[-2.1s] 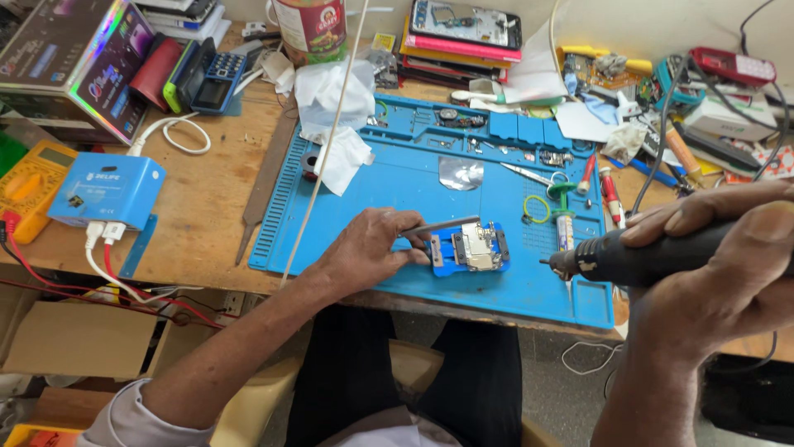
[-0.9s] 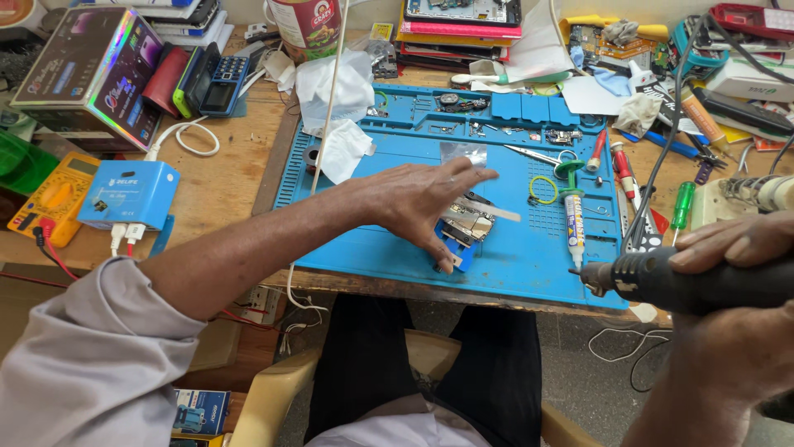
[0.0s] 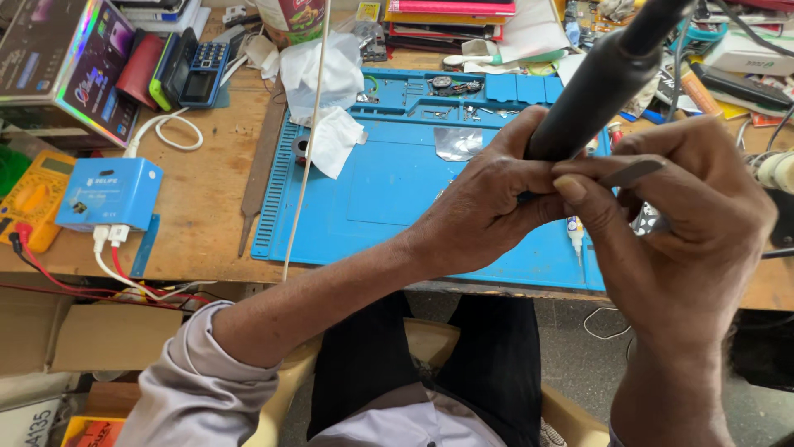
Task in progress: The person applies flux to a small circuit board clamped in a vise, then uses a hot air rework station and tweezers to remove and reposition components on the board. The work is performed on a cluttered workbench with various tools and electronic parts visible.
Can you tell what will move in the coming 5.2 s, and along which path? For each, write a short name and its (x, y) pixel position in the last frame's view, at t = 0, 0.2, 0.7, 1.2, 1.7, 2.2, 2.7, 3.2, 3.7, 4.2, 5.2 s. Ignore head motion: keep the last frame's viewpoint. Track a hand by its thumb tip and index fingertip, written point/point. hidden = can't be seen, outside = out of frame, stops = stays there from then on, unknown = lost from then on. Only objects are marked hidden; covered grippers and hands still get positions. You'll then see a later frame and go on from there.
black hot air gun: (581, 109) (551, 138) (502, 112) (478, 115) (475, 125) (485, 126) (486, 126) (488, 126) (490, 121) (490, 118) (493, 104)
metal tweezers: (614, 179) (694, 214) (586, 287) (586, 263) (596, 289) (570, 279) (557, 287) (552, 292) stops
left hand: (580, 214)/(587, 191) (553, 215)/(581, 190) (534, 149)/(519, 108) (508, 138)/(497, 105) (511, 148)/(490, 105) (517, 152)/(493, 117) (521, 152)/(496, 126) (522, 150)/(497, 124) (521, 148)/(499, 121) (520, 144)/(497, 120) (523, 129)/(498, 110)
right hand: (582, 194)/(593, 180) (700, 191)/(653, 212) (549, 287)/(569, 269) (555, 276)/(586, 241) (533, 286)/(555, 266) (536, 266)/(544, 254) (526, 266)/(533, 253) (522, 269)/(530, 256) stops

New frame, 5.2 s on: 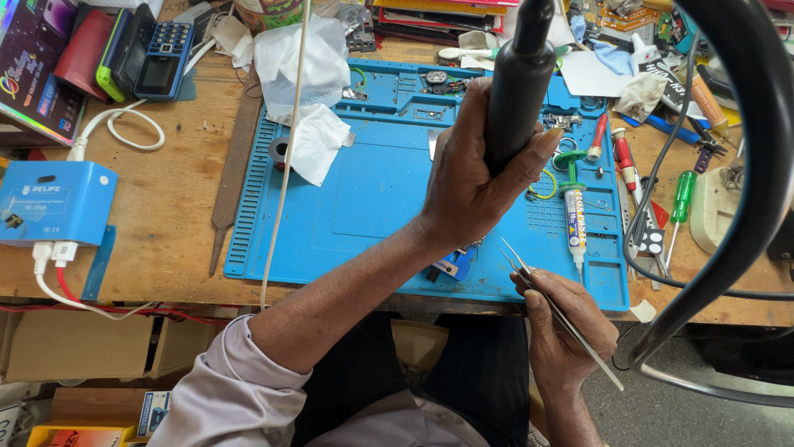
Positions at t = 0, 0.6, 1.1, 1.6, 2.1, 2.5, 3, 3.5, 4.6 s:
black hot air gun: (516, 109) (513, 102) (506, 95) (498, 98) (494, 111) (493, 116) (495, 120) stops
metal tweezers: (562, 315) (563, 315) (563, 315) (563, 314) (562, 314) (562, 315) (545, 310) hidden (541, 310)
left hand: (552, 143)/(521, 117) (549, 131)/(522, 100) (542, 121)/(516, 96) (537, 127)/(508, 98) (533, 140)/(504, 113) (529, 149)/(504, 120) stops

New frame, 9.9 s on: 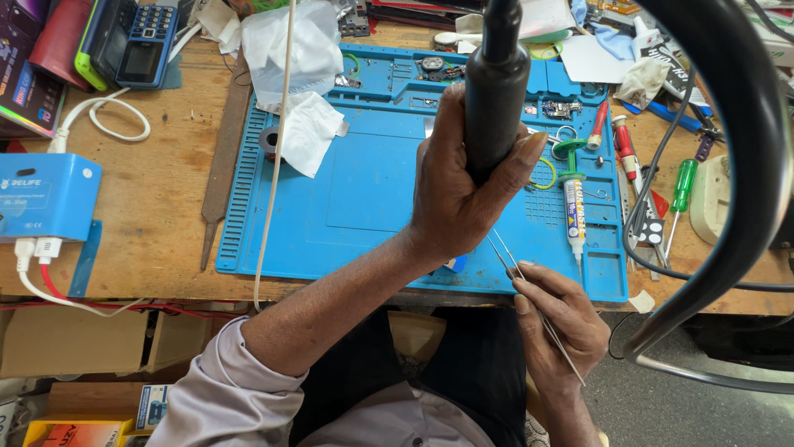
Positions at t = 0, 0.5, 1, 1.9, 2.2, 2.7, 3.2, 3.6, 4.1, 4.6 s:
black hot air gun: (493, 114) (490, 112) (490, 112) (488, 111) (489, 111) (489, 113) (494, 111) (510, 103) (523, 103) (525, 97)
metal tweezers: (537, 308) (528, 306) (524, 307) (516, 308) (510, 308) (514, 308) (516, 308) (515, 308) (515, 308) hidden
left hand: (536, 148)/(505, 117) (535, 147)/(503, 114) (534, 145)/(502, 115) (533, 145)/(500, 118) (535, 145)/(500, 119) (535, 146)/(502, 116) (537, 148)/(504, 120) (549, 141)/(519, 111) (559, 143)/(530, 114) (562, 135)/(533, 101)

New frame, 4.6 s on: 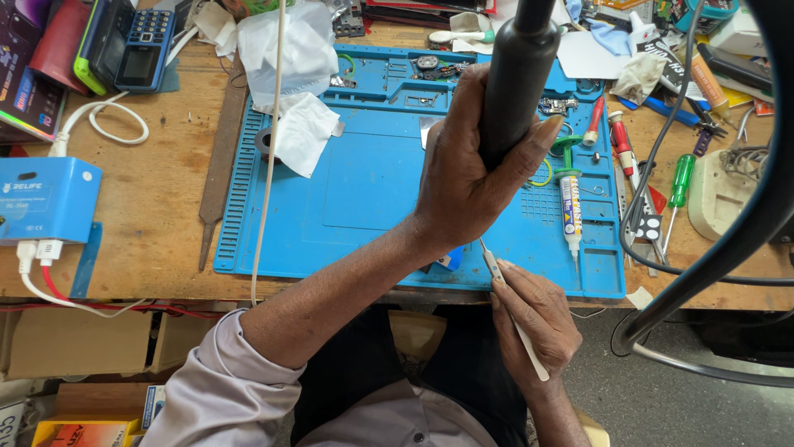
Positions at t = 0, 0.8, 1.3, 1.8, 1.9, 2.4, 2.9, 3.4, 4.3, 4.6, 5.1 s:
black hot air gun: (515, 94) (520, 89) (522, 95) (505, 94) (498, 93) (488, 108) (489, 107) (488, 107) (493, 110) (497, 109) (500, 108)
metal tweezers: hidden hidden (513, 306) (513, 306) (513, 306) (514, 306) (515, 306) (520, 308) (545, 312) stops
left hand: (552, 132)/(523, 99) (556, 126)/(526, 92) (557, 133)/(529, 101) (546, 132)/(515, 103) (540, 130)/(509, 101) (532, 141)/(499, 110) (531, 142)/(500, 112) (531, 141)/(499, 111) (536, 147)/(504, 116) (538, 145)/(508, 111) (540, 145)/(511, 109)

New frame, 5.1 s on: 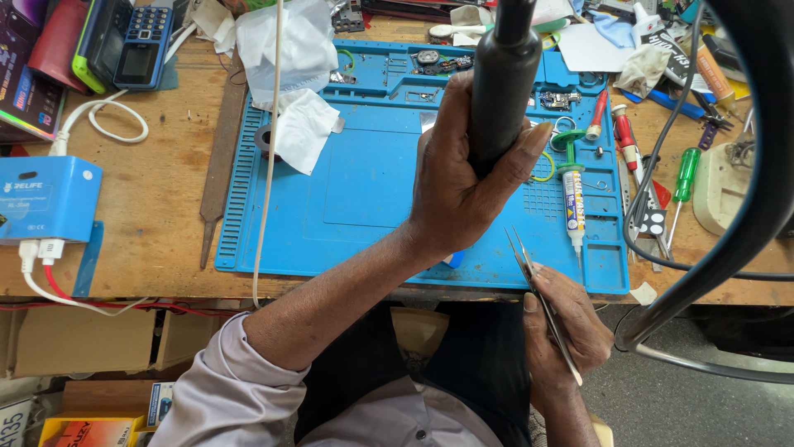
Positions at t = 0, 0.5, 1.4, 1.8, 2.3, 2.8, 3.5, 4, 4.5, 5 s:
black hot air gun: (500, 102) (494, 103) (485, 104) (479, 106) (490, 107) (467, 125) (472, 108) (477, 108) stops
metal tweezers: (545, 308) (546, 307) (547, 308) (551, 314) (631, 286) (705, 261) (705, 284) (706, 302) (674, 239) (716, 316)
left hand: (542, 139)/(512, 103) (537, 141)/(505, 108) (527, 142)/(498, 108) (523, 136)/(497, 100) (547, 121)/(514, 67) (520, 132)/(486, 80) (523, 133)/(500, 91) (524, 138)/(492, 105) stops
right hand: (529, 291)/(538, 279) (531, 292)/(540, 280) (532, 293)/(541, 280) (535, 291)/(546, 278) outside/(602, 445) (725, 257)/(741, 266) (645, 263)/(642, 235) (717, 311)/(715, 301) (670, 245)/(688, 241) (701, 327)/(718, 311)

